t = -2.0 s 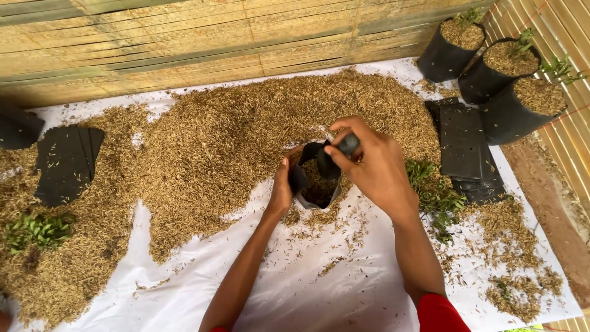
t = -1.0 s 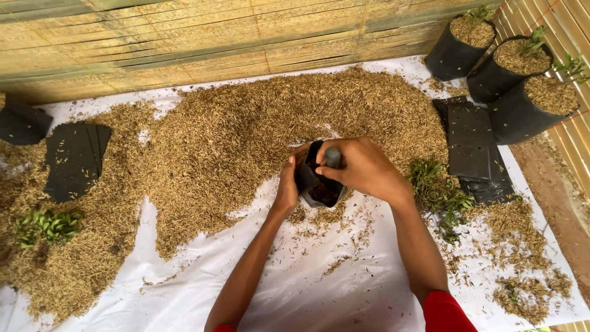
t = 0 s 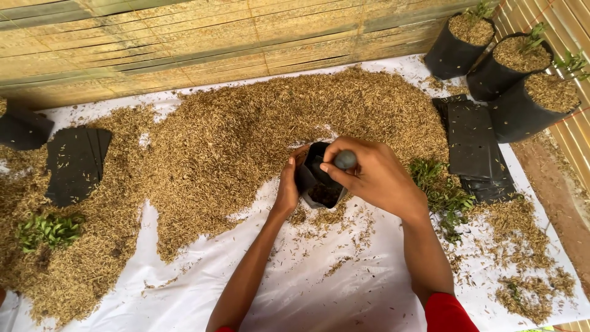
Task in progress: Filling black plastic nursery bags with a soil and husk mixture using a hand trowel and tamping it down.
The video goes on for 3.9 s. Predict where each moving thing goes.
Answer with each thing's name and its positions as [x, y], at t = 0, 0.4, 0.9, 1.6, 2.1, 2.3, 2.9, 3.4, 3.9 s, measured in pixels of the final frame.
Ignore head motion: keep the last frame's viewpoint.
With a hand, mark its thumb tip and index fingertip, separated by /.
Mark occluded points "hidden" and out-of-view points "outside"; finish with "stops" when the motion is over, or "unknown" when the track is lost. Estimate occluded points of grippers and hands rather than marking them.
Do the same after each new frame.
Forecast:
black hand trowel: [332, 167] [332, 175] [367, 116] [292, 143] [323, 119] [346, 114] [373, 135] [367, 147] [363, 141]
right hand: [333, 171]/[330, 163] [335, 176]/[329, 171] [373, 105]/[378, 103] [300, 130]/[302, 133] [348, 108]/[348, 106] [376, 101]/[372, 100] [403, 115]/[394, 113] [395, 125]/[388, 120] [389, 124]/[383, 117]

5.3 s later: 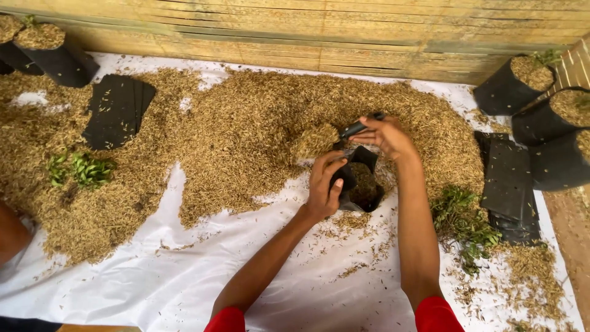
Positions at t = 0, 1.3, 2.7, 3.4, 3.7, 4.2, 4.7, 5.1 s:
black hand trowel: [341, 136] [411, 150] [387, 156] [411, 158] [398, 166] [408, 168] [410, 159] [413, 158]
open black plastic nursery bag: [357, 182] [361, 188] [362, 185] [370, 184] [367, 184] [371, 181] stops
left hand: [337, 174]/[349, 157] [336, 174]/[342, 178] [337, 172]/[342, 175] [339, 176]/[343, 181] [342, 177]/[346, 181] [342, 177]/[345, 182] [334, 163]/[341, 144] [338, 160]/[358, 146]
right hand: [361, 118]/[361, 119] [446, 134]/[435, 130] [399, 153]/[394, 144] [426, 161]/[419, 148] [408, 165]/[402, 155] [412, 162]/[417, 159] [417, 154]/[426, 158] [414, 157]/[427, 161]

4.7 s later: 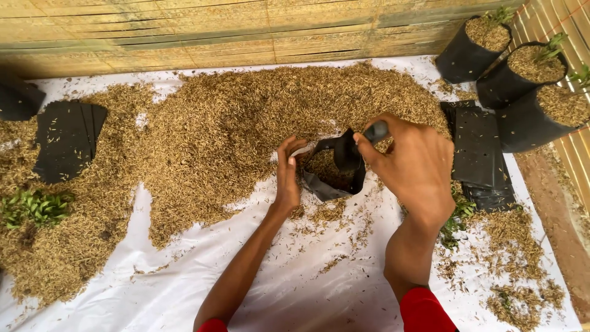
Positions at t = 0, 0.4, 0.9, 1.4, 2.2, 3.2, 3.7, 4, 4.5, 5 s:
black hand trowel: [358, 145] [361, 144] [355, 143] [346, 139] [335, 150] [331, 159] [336, 164] [344, 158] [349, 156] [355, 150]
left hand: [291, 157]/[297, 136] [294, 155]/[315, 136] [302, 153]/[323, 139] stops
right hand: [363, 139]/[373, 142] [362, 142]/[376, 144] [359, 146]/[362, 137] [354, 139]/[352, 131] [341, 145]/[345, 142] [333, 161]/[339, 157] [337, 155]/[344, 155] [347, 152]/[358, 153] [346, 154]/[353, 149] [358, 152]/[356, 145]

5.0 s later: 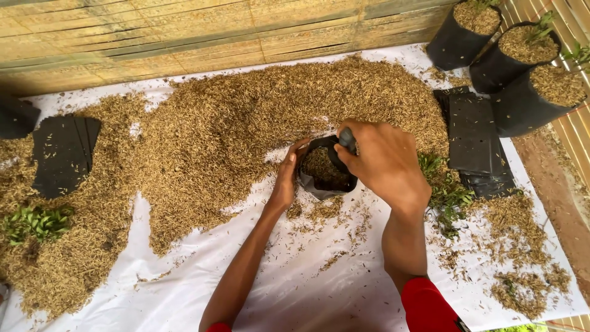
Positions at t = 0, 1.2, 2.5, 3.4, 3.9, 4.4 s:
black hand trowel: [343, 149] [329, 142] [315, 150] [324, 135] stops
right hand: [347, 151]/[343, 144] [339, 145]/[329, 133] [319, 145]/[317, 130] [327, 127]/[332, 101] [327, 126]/[328, 95] [331, 137]/[319, 98]

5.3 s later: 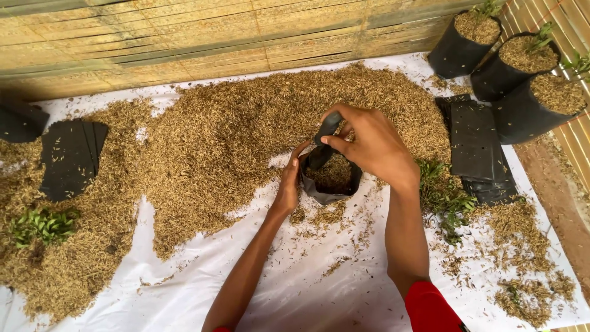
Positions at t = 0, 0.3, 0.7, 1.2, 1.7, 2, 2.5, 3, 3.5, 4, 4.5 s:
black hand trowel: [324, 143] [330, 142] [338, 139] [340, 150] [342, 157] [351, 165] [343, 174] [324, 166] [322, 156] [421, 97] [418, 191]
left hand: [297, 158]/[313, 140] [297, 158]/[313, 139] [298, 157]/[313, 139] [299, 158]/[314, 139] [299, 157]/[313, 139] [299, 158]/[313, 139] [301, 155]/[316, 137] [301, 158]/[314, 140] [298, 157]/[313, 139] [312, 175]/[310, 153] [334, 192]/[336, 186]
right hand: [336, 139]/[326, 121] [336, 135]/[326, 123] [341, 128]/[337, 118] [341, 135]/[334, 128] [341, 143]/[332, 133] [347, 144]/[339, 135] [341, 154]/[330, 155] [321, 145]/[301, 142] [326, 136]/[308, 135] [490, 71]/[489, 47] [463, 196]/[461, 178]

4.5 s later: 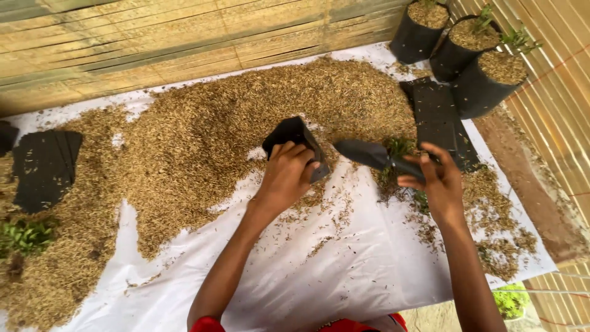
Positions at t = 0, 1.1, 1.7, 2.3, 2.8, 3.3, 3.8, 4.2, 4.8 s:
black hand trowel: [387, 160] [319, 225] [328, 195] [303, 143] [248, 135] [257, 133] [255, 128] [257, 129] [298, 107]
open black plastic nursery bag: [295, 148] [253, 165] [253, 168] [253, 165] [259, 166] [263, 165] stops
left hand: [311, 168]/[312, 163] [222, 184]/[224, 183] [224, 180]/[220, 163] [230, 176]/[228, 152] [239, 178]/[238, 149] [249, 182]/[236, 153] [248, 178]/[237, 150] [250, 177]/[240, 150] [242, 177]/[238, 150]
right hand: [426, 158]/[424, 143] [341, 241]/[327, 222] [344, 210]/[337, 195] [316, 156]/[314, 150] [256, 145]/[251, 138] [261, 140]/[257, 127] [263, 134]/[261, 122] [267, 132]/[265, 121] [321, 102]/[314, 93]

